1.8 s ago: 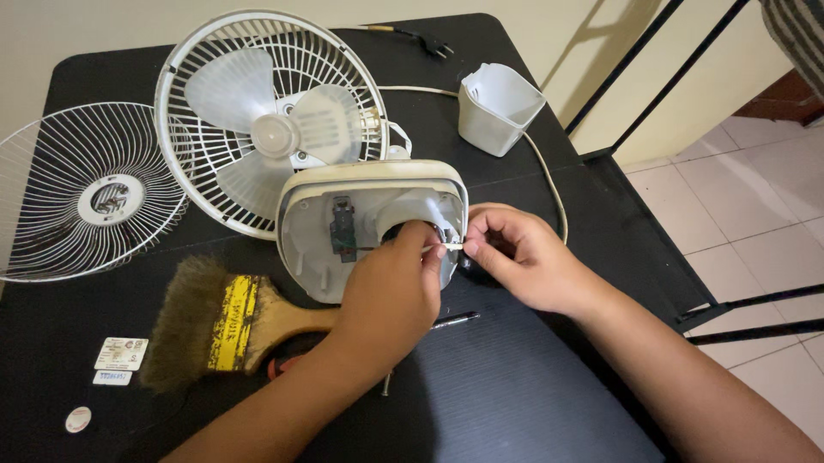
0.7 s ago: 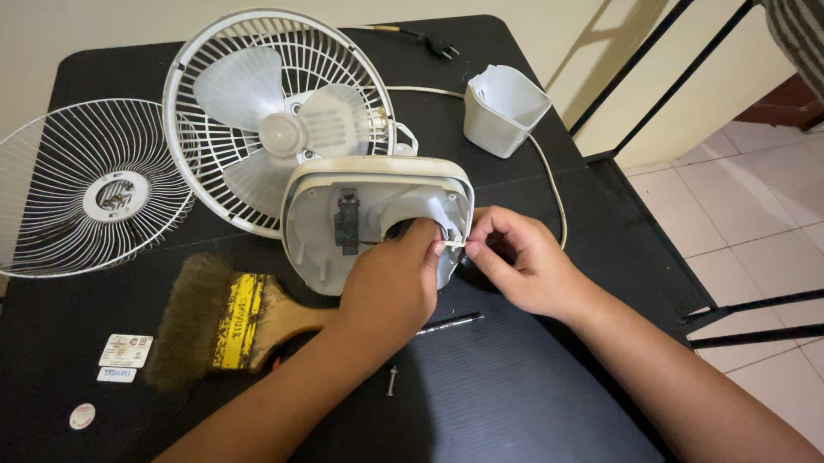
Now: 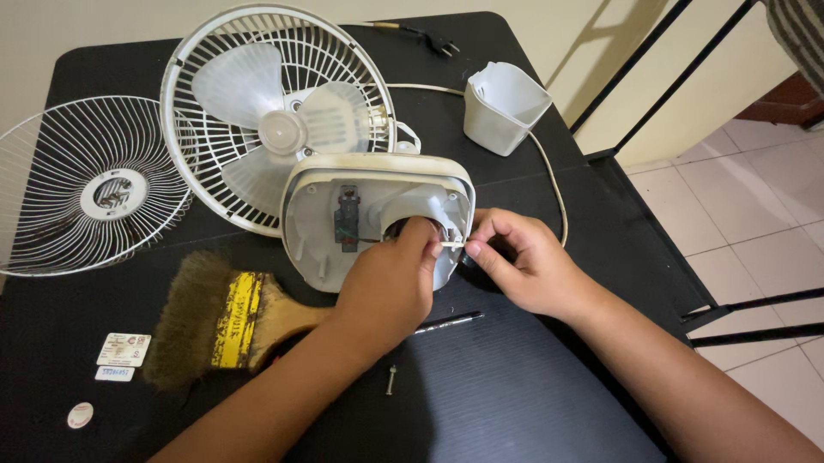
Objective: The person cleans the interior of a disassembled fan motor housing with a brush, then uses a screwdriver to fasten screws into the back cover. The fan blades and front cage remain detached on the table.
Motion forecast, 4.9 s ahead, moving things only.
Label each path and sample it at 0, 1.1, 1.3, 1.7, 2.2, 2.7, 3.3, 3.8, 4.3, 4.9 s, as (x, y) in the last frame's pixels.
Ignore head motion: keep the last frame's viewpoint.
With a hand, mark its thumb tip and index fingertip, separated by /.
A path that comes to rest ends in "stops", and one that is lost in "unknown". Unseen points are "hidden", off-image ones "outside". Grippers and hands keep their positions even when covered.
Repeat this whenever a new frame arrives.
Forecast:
left hand: (438, 245)/(430, 238) (440, 248)/(430, 235) (439, 245)/(430, 236) (439, 244)/(428, 235) (442, 249)/(431, 250) (443, 245)/(428, 253) (439, 250)/(429, 257) (445, 252)/(430, 258) (450, 251)/(432, 258) (439, 255)/(437, 245)
right hand: (470, 248)/(475, 250) (468, 246)/(477, 248) (467, 246)/(477, 250) (467, 245)/(472, 246) (465, 249)/(473, 251) (463, 246)/(473, 252) (462, 256)/(473, 255) (460, 255)/(469, 256) (460, 249)/(470, 255) (465, 251)/(474, 233)

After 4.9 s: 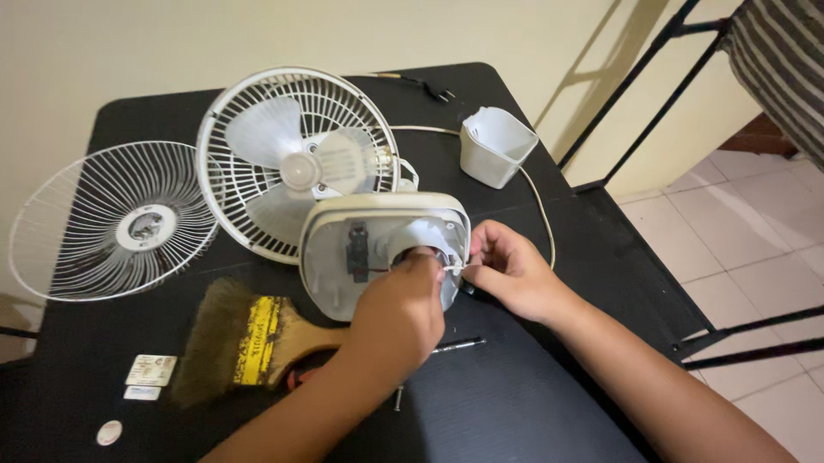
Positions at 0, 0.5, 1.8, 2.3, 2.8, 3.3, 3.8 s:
white desk fan body: (344, 203) (351, 209) (359, 204) stops
black base cover with stickers: (157, 364) (157, 364) hidden (174, 340) (169, 357) (170, 358) (175, 394)
left hand: (441, 274)/(438, 266) (433, 280)/(414, 273) (234, 331)/(219, 299) (177, 371)/(106, 333) (177, 401)/(75, 353) (175, 394)/(139, 305) (168, 425)/(126, 338)
right hand: (465, 272)/(472, 255) (465, 278)/(452, 238) (471, 269)/(461, 227) (447, 337)/(440, 302) (321, 437)/(279, 403) (331, 436)/(293, 405) (332, 430)/(291, 396)

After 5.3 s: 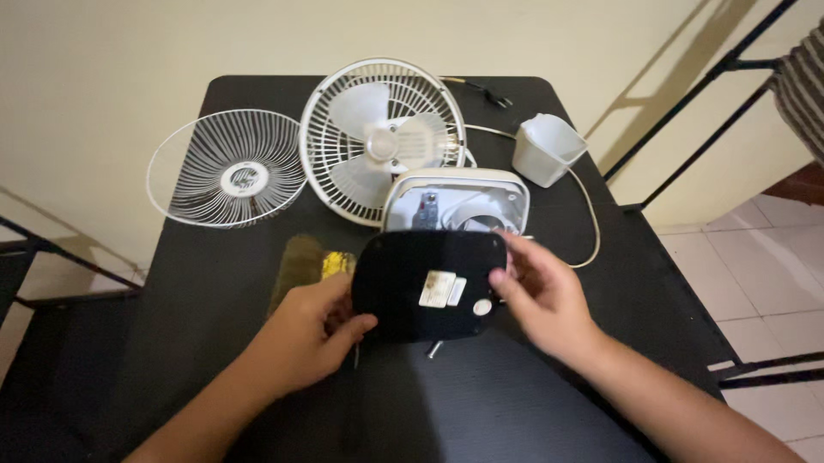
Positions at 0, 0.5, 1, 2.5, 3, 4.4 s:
white desk fan body: (416, 176) (416, 176) (416, 176) (430, 171) stops
black base cover with stickers: (427, 286) (439, 299) (450, 246) (465, 232) stops
left hand: (374, 322)/(362, 304) (385, 329)/(385, 301) (400, 272)/(386, 262) (422, 258)/(391, 227) (422, 261)/(394, 205) (429, 274)/(397, 178)
right hand: (493, 278)/(491, 234) (516, 308)/(528, 246) (552, 252)/(566, 215) (518, 262)/(542, 204) (510, 269)/(543, 199) (503, 283)/(548, 192)

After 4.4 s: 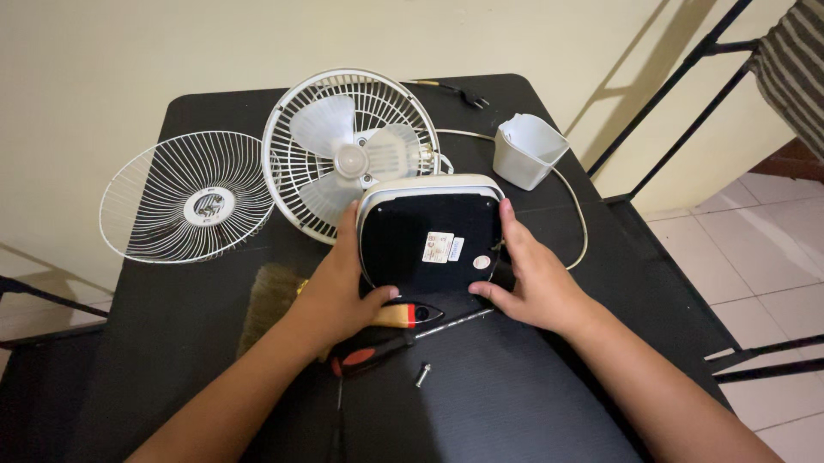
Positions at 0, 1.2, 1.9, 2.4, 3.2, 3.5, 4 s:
black base cover with stickers: (430, 244) (430, 246) (430, 245) (428, 243) (424, 226) stops
white wire front fan cage: (206, 205) (206, 205) (206, 205) (206, 205) (206, 205) (194, 199) (181, 219)
left hand: (396, 293)/(350, 198) (383, 298)/(344, 207) (405, 285)/(352, 201) (398, 287)/(344, 200) (363, 253)/(334, 209) (243, 253)/(228, 216) (200, 278)/(224, 259)
right hand: (474, 293)/(507, 196) (471, 282)/(507, 198) (476, 264)/(504, 199) (487, 275)/(503, 198) (456, 335)/(443, 306) (443, 351)/(425, 328) (428, 349)/(407, 329)

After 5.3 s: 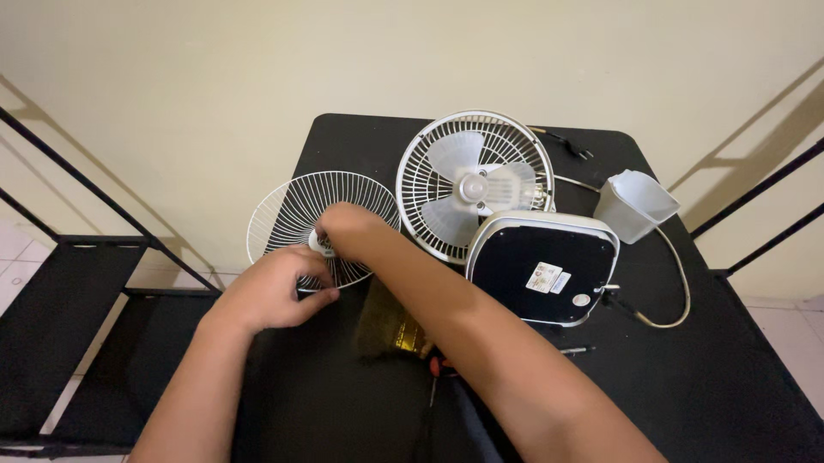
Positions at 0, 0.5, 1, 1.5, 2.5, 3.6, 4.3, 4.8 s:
white wire front fan cage: (323, 233) (326, 236) (323, 236) (322, 236) (336, 246) stops
left hand: (333, 299)/(326, 290) (329, 274)/(326, 267) (325, 272)/(329, 237) (325, 276)/(318, 262) (463, 394)/(441, 381) (503, 437)/(502, 408) (477, 411)/(475, 388) (564, 372)/(559, 350)
right hand: (341, 246)/(318, 236) (335, 240)/(329, 238) (335, 242)/(328, 239) (349, 250)/(349, 246) (526, 395)/(528, 387) (534, 411)/(530, 407) (539, 403)/(537, 396) (573, 371)/(572, 362)

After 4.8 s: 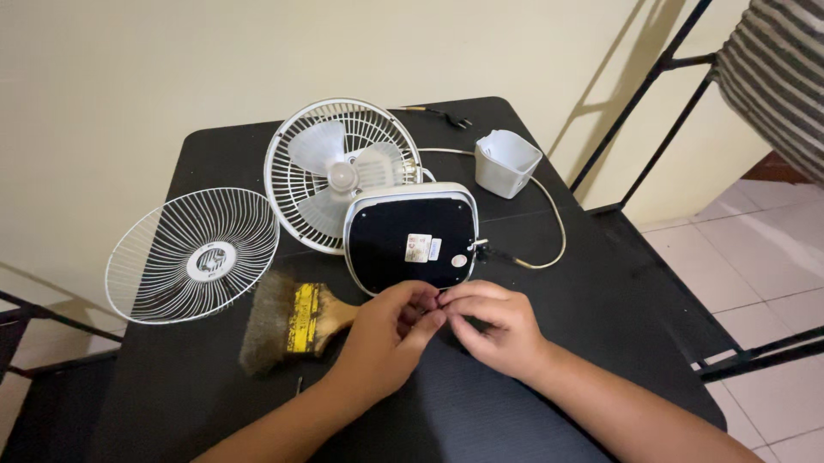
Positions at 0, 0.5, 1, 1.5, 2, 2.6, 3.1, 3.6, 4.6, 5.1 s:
white desk fan body: (373, 194) (373, 194) (373, 194) (357, 196) (357, 194) (355, 193) (354, 194) (354, 196) stops
black base cover with stickers: (411, 244) (411, 244) (411, 244) (433, 256) (435, 258) stops
red and black screwdriver: (372, 346) (372, 346) (372, 346) (372, 346) (372, 346) (372, 346) (372, 346) (372, 346) (365, 367) (532, 340)
small dark screw: (440, 301) (439, 302) (453, 291) (451, 213) (459, 210) (457, 210) (457, 208) (458, 207) hidden hidden
left hand: (441, 320)/(435, 301) (438, 314)/(436, 305) (443, 301)/(440, 287) (443, 221)/(443, 170) (448, 217)/(439, 179) (444, 217)/(443, 179) (447, 216)/(442, 181) (449, 213)/(442, 180) (451, 214)/(445, 186) (450, 216)/(443, 187)
right hand: (451, 316)/(447, 309) (445, 314)/(447, 305) (467, 295)/(464, 288) (460, 218)/(458, 211) (464, 213)/(466, 207) (462, 214)/(468, 207) (462, 211)/(471, 205) (463, 209)/(467, 194) (377, 387)/(346, 360) (516, 362)/(534, 339)

